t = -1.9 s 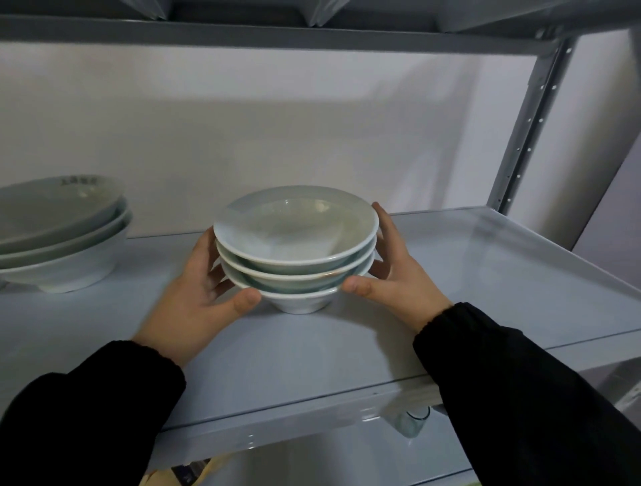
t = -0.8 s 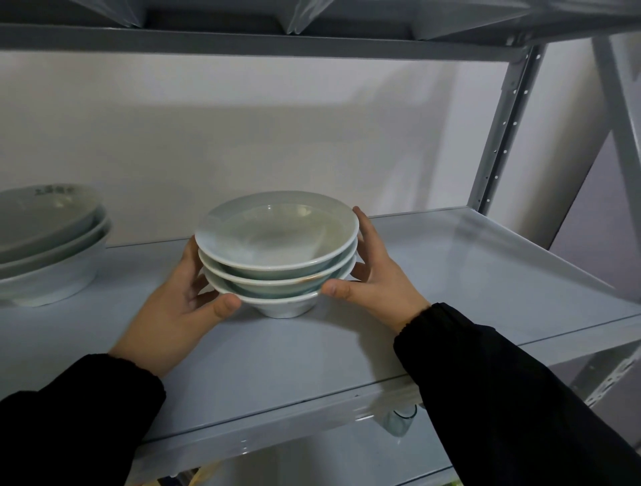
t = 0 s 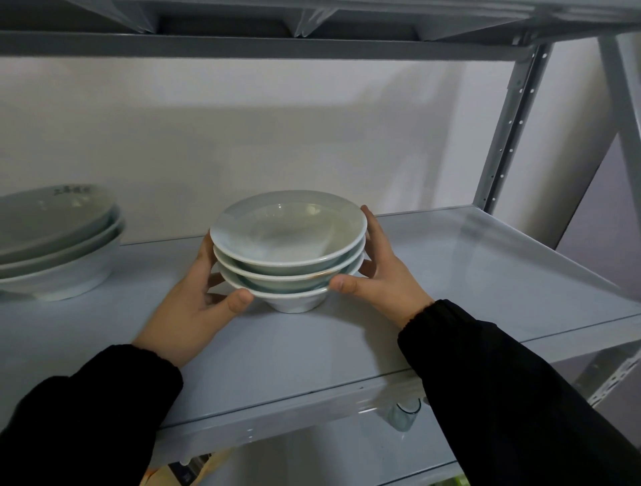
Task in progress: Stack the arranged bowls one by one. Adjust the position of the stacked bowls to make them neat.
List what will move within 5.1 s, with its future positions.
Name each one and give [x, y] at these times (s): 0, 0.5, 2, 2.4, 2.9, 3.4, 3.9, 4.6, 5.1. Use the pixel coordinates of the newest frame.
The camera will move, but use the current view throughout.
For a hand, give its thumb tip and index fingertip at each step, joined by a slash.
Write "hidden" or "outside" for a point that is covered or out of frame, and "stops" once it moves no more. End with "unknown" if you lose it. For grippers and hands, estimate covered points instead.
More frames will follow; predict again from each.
stack of three pale bowls with lettering: [55, 241] [55, 241] [55, 241] [55, 241] [52, 243] [48, 246] [46, 258] [56, 269] [49, 269]
left hand: [250, 289]/[228, 226] [183, 279]/[139, 220] outside outside outside outside outside outside outside
right hand: [329, 282]/[362, 208] [332, 260]/[373, 185] [8, 269]/[95, 178] outside/[92, 190] [15, 281]/[94, 215] [40, 270]/[86, 216] [80, 285]/[88, 233] [134, 288]/[115, 244] [62, 311]/[132, 237]

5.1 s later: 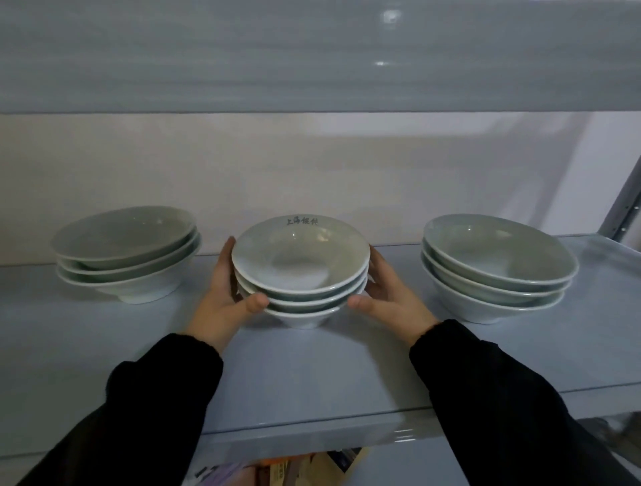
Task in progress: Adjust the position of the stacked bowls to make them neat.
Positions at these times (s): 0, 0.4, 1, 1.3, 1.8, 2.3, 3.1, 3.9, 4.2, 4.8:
stack of three pale bowls with lettering: [301, 270] [308, 271] [316, 271] [318, 271] [320, 271] [321, 271] [320, 270] [334, 269] stops
left hand: [273, 299]/[238, 243] [286, 320]/[245, 246] [292, 317]/[274, 259] [291, 314]/[263, 249] [294, 308]/[252, 244] [297, 315]/[277, 262] [294, 316]/[263, 252] [150, 296]/[152, 228] [101, 310]/[88, 248] outside
right hand: [342, 305]/[356, 248] [348, 301]/[359, 247] [360, 291]/[367, 246] [360, 293]/[375, 240] [356, 294]/[384, 236] [358, 292]/[383, 242] [353, 293]/[385, 237] [221, 331]/[241, 234] [194, 338]/[215, 240] [92, 321]/[141, 239]

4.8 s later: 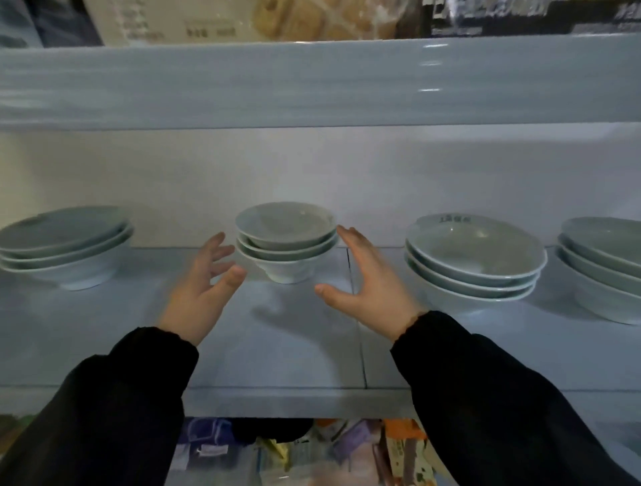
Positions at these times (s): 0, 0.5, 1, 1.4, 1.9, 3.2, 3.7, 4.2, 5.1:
stack of three pale bowls with lettering: [286, 241] [286, 241] [283, 241] [286, 244] [297, 253] [309, 261] stops
left hand: [239, 263]/[224, 230] [228, 250]/[222, 226] [242, 253]/[243, 233] [236, 255]/[243, 241] [232, 257]/[245, 248] [266, 289]/[264, 243] [269, 286]/[263, 241] [276, 287]/[253, 233] [272, 285]/[250, 230]
right hand: [317, 286]/[339, 225] [294, 265]/[329, 223] [301, 263]/[322, 237] [318, 261]/[316, 242] [364, 259]/[347, 261] [331, 292]/[365, 236] [329, 291]/[365, 232] stops

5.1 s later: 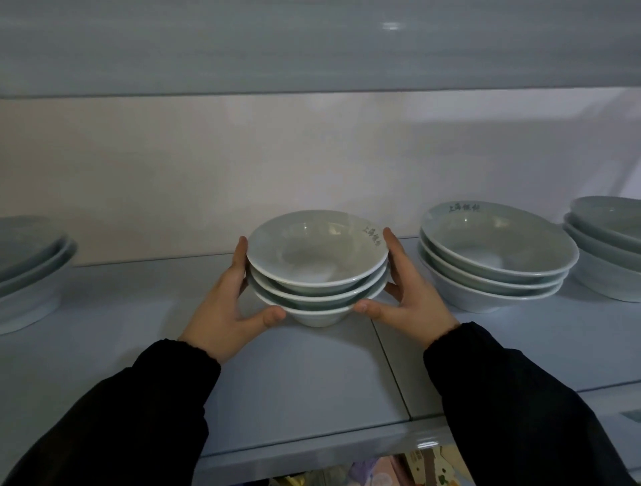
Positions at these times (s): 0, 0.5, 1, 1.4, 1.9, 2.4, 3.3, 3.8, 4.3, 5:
stack of three pale bowls with lettering: [32, 273] [32, 273] [32, 273] [32, 273] [32, 273] [32, 273] outside outside [54, 274] [140, 274]
left hand: [284, 306]/[240, 237] [280, 306]/[241, 237] [240, 333]/[194, 274] [93, 374]/[62, 311] outside outside outside outside outside [59, 318]/[73, 274]
right hand: [352, 305]/[383, 227] [353, 300]/[383, 228] [371, 284]/[367, 233] [263, 322]/[250, 259] outside/[11, 316] outside outside/[36, 246] outside/[40, 260] [32, 324]/[85, 261] [121, 330]/[157, 269]

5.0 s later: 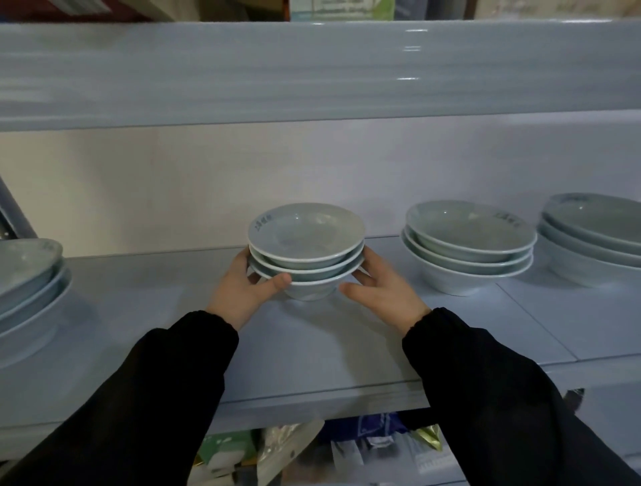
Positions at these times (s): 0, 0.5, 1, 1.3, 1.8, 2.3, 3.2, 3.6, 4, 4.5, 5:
stack of three pale bowls with lettering: [306, 251] [315, 250] [315, 249] [316, 249] [317, 248] [317, 250] [330, 248] stops
stack of three pale bowls with lettering: [30, 299] [30, 299] [30, 299] [30, 299] [30, 299] [30, 299] [30, 299] [30, 299] outside [51, 289] [147, 269]
left hand: [289, 277]/[265, 248] [298, 274]/[272, 247] [304, 276]/[259, 229] [304, 278]/[260, 227] [307, 273]/[260, 226] [307, 276]/[259, 227] outside outside outside outside [77, 317]/[83, 264]
right hand: [339, 287]/[346, 243] [358, 282]/[355, 251] [342, 274]/[373, 219] [340, 275]/[376, 218] [341, 276]/[375, 220] [340, 276]/[376, 223] [179, 281]/[202, 211] [15, 315]/[76, 243] outside/[24, 257] [56, 324]/[96, 249] [148, 304]/[194, 238]

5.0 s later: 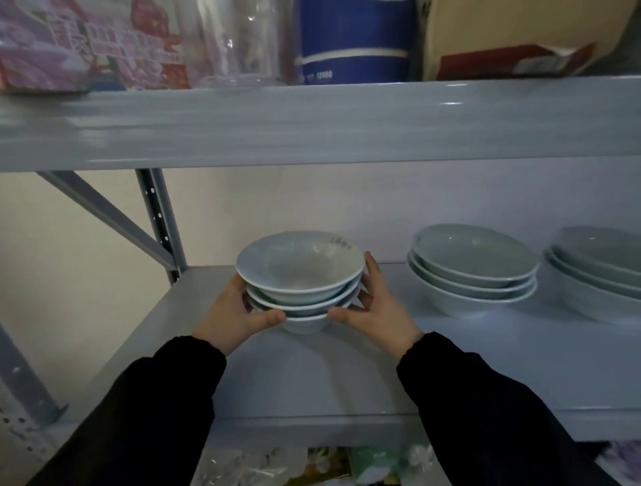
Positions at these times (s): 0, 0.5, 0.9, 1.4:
stack of three pale bowls with lettering: [301, 280] [324, 273] stops
left hand: [287, 320]/[267, 272] [309, 310]/[291, 269] [313, 303]/[287, 256] [315, 306]/[262, 250]
right hand: [331, 313]/[359, 253] [348, 307]/[385, 252] stops

